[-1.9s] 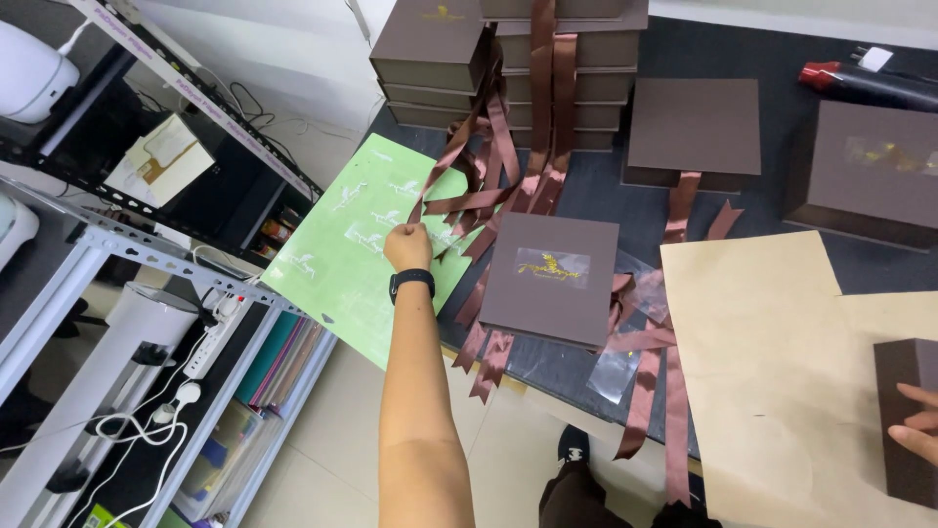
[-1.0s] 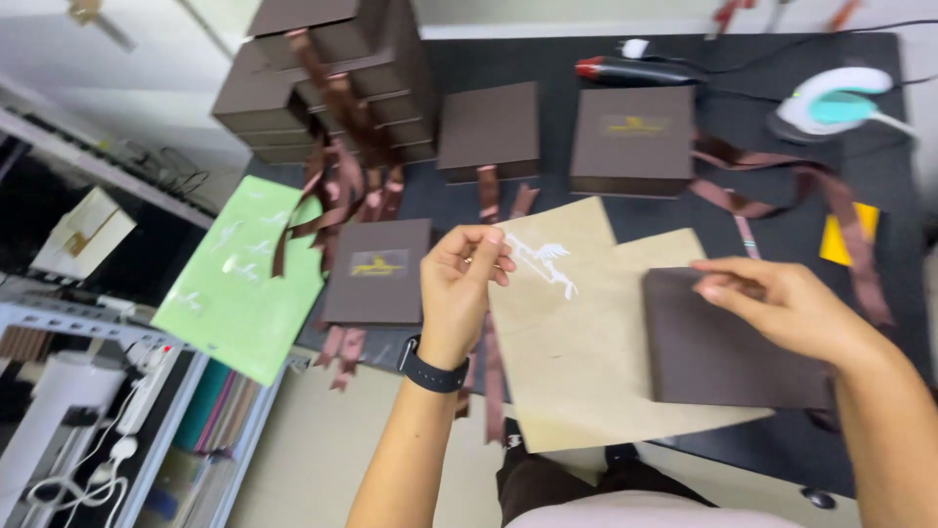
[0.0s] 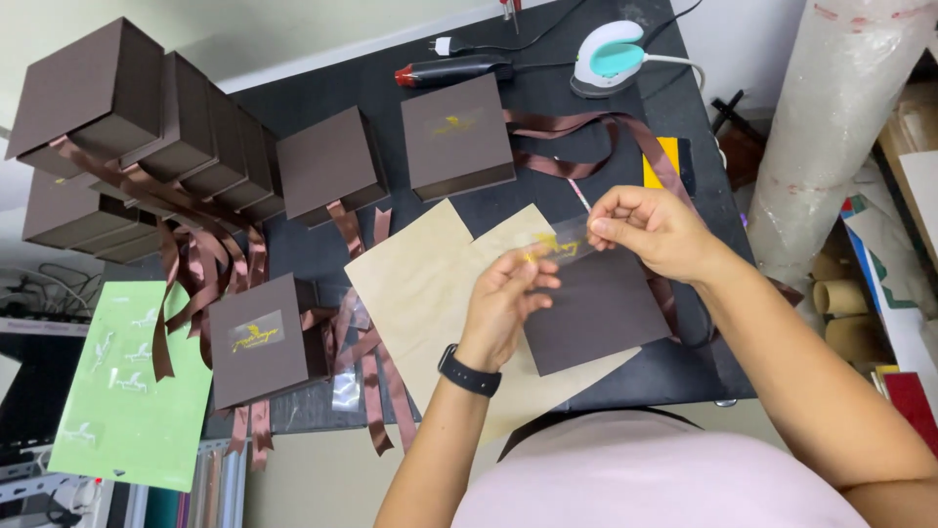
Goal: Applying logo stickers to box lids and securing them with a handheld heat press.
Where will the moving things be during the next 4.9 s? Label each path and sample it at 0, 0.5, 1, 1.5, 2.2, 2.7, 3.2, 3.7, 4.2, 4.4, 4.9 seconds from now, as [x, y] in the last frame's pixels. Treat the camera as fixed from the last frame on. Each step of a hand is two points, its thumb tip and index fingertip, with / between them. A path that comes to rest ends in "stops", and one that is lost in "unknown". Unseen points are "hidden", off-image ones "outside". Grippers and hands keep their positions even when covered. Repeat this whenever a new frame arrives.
clear sticker with gold logo: [558, 245] [558, 263] [576, 283] [579, 272] [569, 253] stops
left hand: [534, 268]/[546, 246] [511, 287]/[518, 254] [543, 289]/[541, 284] [549, 283]/[548, 284] [543, 278]/[542, 274] stops
right hand: [594, 225]/[588, 227] [603, 244]/[596, 242] [619, 283]/[623, 268] [622, 282]/[647, 282] [616, 293]/[615, 286] [619, 297]/[611, 288] stops

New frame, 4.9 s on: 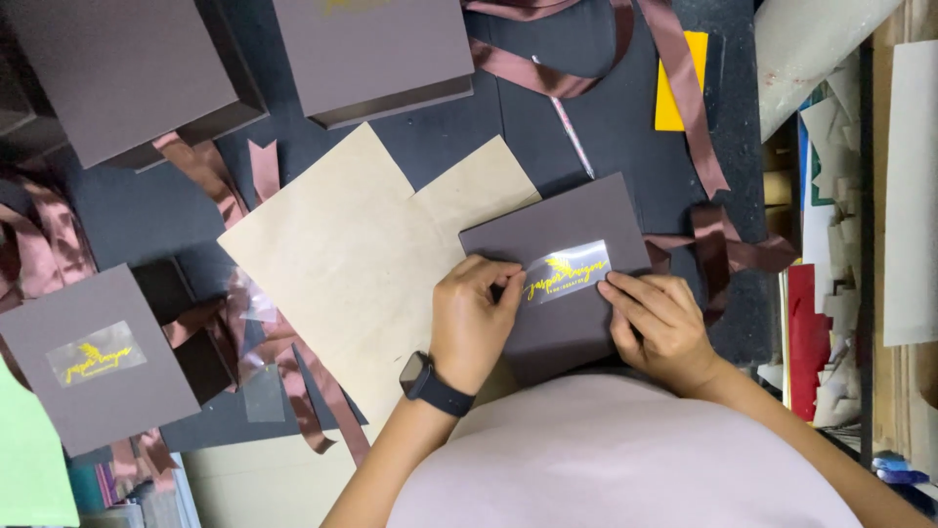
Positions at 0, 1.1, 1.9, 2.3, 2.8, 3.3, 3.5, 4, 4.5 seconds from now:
clear sticker with gold logo: [566, 273] [579, 305] [575, 314] [563, 319] [563, 319] [563, 319] [563, 319] [563, 319] hidden
brown gift box with ribbon: [560, 276] [560, 276] [560, 276] [560, 276] [560, 276] [553, 274] [547, 256] [555, 245] [516, 173]
tan protective sheet: [366, 264] [366, 264] [366, 264] [366, 264] [407, 290] [391, 314] [380, 339] outside [521, 350]
left hand: [518, 277]/[518, 271] [527, 299]/[541, 271] [560, 380]/[527, 307] [566, 398]/[531, 322] [339, 318]/[264, 320] [254, 321]/[263, 304] [214, 360]/[249, 391] outside [421, 307]/[434, 321]
right hand: [617, 300]/[602, 289] [614, 317]/[605, 299] [520, 377]/[525, 310] [581, 327]/[604, 252] [590, 333]/[616, 256] [589, 375]/[556, 261] [584, 361]/[555, 243] [566, 389]/[538, 222] [621, 298]/[620, 277]

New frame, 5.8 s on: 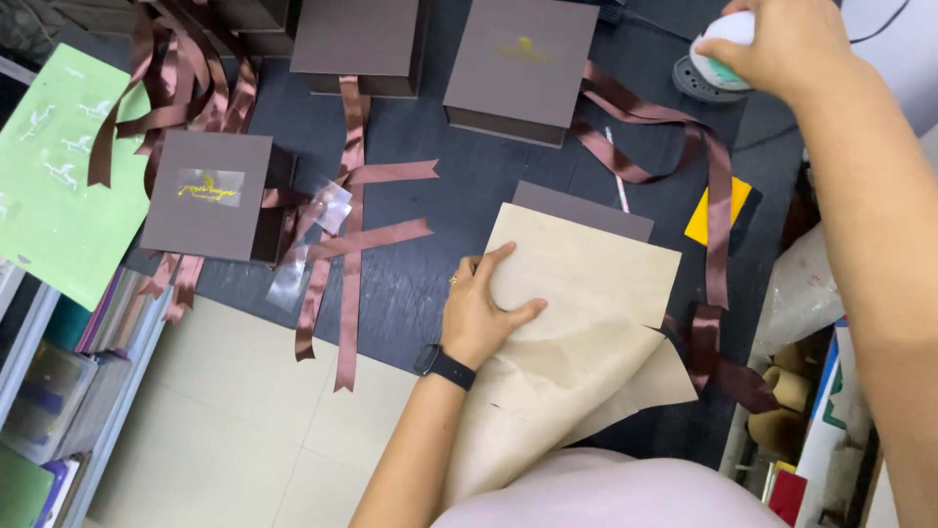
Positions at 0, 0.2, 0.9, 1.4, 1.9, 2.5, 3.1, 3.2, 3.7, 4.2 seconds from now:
tan protective sheet: [564, 337] [562, 341] [547, 358] [551, 366] [553, 366] [549, 362] [550, 365] [549, 368] [557, 368] [557, 369]
white and teal mini heat press: [725, 51] [635, 170] [562, 255] [561, 251] [615, 262] [615, 272] [567, 257] [561, 250] [595, 247] [608, 264]
left hand: [541, 305]/[512, 247] [543, 307]/[514, 248] [540, 320]/[516, 239] [544, 324]/[520, 242] [546, 323]/[521, 242] [540, 320]/[517, 240] [544, 323]/[520, 241] stops
right hand: [705, 48]/[736, 20] [616, 177]/[625, 141] [532, 259]/[541, 243] [532, 257]/[544, 235] [588, 261]/[604, 239] [584, 275]/[596, 252] [534, 259]/[557, 236] [527, 251]/[551, 233] [567, 241]/[591, 223] [583, 263]/[605, 243]

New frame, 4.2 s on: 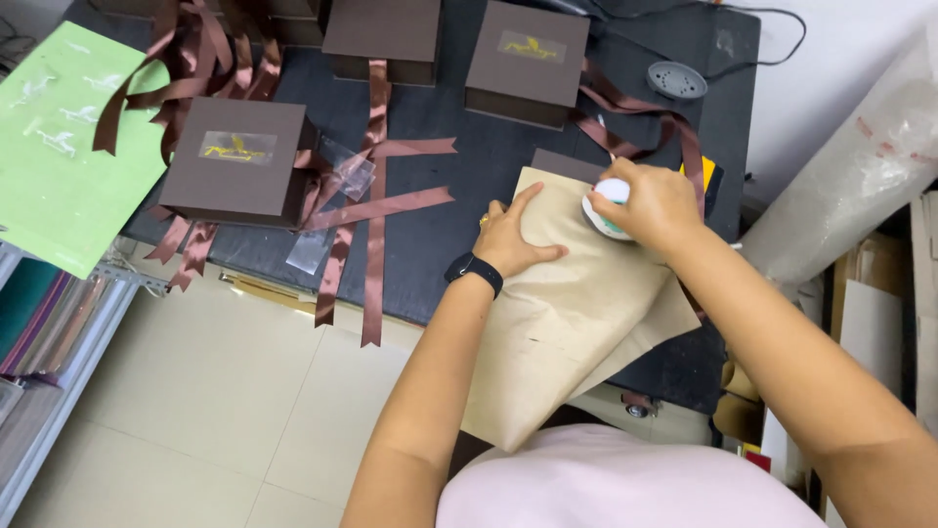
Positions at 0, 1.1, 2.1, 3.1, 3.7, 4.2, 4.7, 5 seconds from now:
white and teal mini heat press: [610, 208] [578, 205] [595, 193] [572, 194] [586, 200] [603, 203] [623, 210] [572, 200]
right hand: [594, 199]/[610, 183] [557, 199]/[572, 186] [578, 186]/[593, 170] [548, 189]/[567, 174] [565, 194]/[582, 178] [587, 196]/[604, 179] [606, 205]/[617, 187] [551, 198]/[565, 183]

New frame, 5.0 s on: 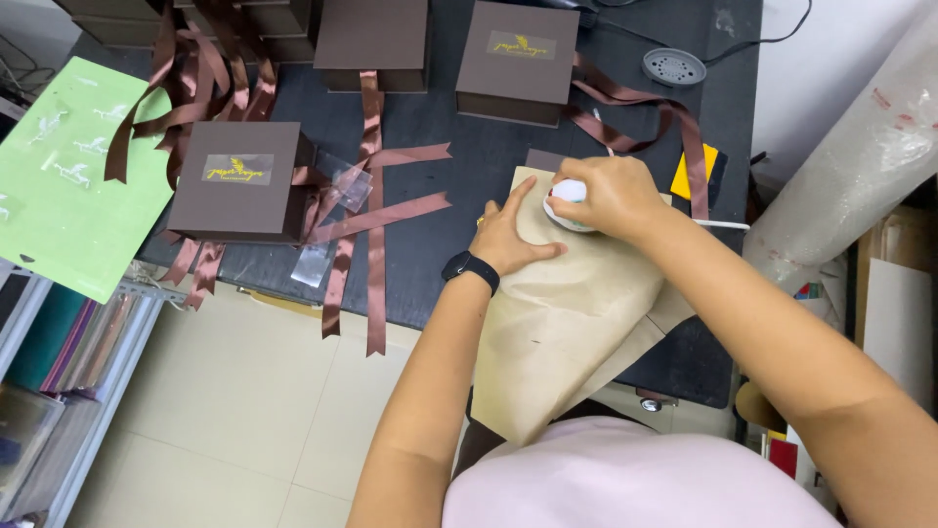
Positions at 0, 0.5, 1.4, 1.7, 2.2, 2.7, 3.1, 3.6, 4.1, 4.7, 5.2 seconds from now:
white and teal mini heat press: [570, 204] [566, 201] [579, 208] [585, 204] [606, 208] [599, 205] [585, 193] [595, 211] [568, 197] [585, 199] [616, 207]
right hand: [548, 203]/[562, 186] [543, 196]/[560, 182] [555, 201]/[575, 186] [566, 198]/[581, 181] [586, 202]/[601, 185] [583, 203]/[597, 184] [565, 189]/[584, 172] [574, 207]/[588, 190] [547, 195]/[565, 178] [566, 196]/[585, 178] [600, 204]/[617, 185]

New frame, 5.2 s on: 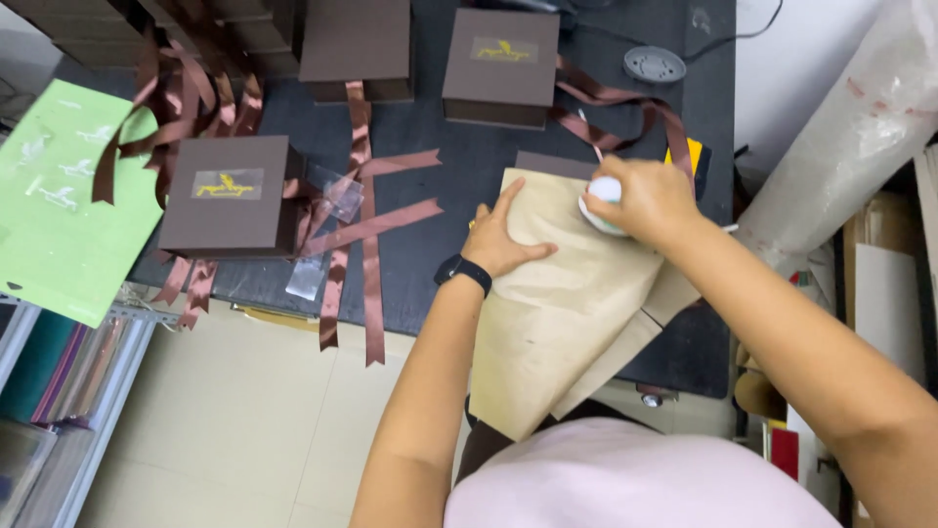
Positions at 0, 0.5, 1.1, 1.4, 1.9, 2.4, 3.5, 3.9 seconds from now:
clear sticker with gold logo: hidden hidden hidden hidden hidden [574, 203] [462, 189] [394, 152]
brown gift box with ribbon: [554, 163] [554, 163] [554, 163] [554, 163] [554, 163] [554, 163] [462, 185] [394, 158]
tan protective sheet: [564, 299] [564, 297] [562, 295] [563, 297] [574, 286] [593, 296] [541, 318] [469, 285]
white and teal mini heat press: [604, 204] [596, 211] [615, 213] [576, 195] [645, 143] [659, 66] [671, 64] [671, 64]
left hand: [555, 251]/[521, 179] [556, 250]/[520, 178] [551, 250]/[515, 178] [555, 250]/[518, 177] [552, 244]/[504, 177] [523, 290]/[533, 290] [453, 291]/[458, 289] [391, 244]/[392, 241]
right hand: [588, 202]/[604, 182] [574, 210]/[585, 188] [593, 207]/[606, 191] [556, 189]/[573, 171] [646, 124]/[654, 104] [655, 44]/[660, 33] [503, 165]/[497, 157] [438, 91]/[442, 78]

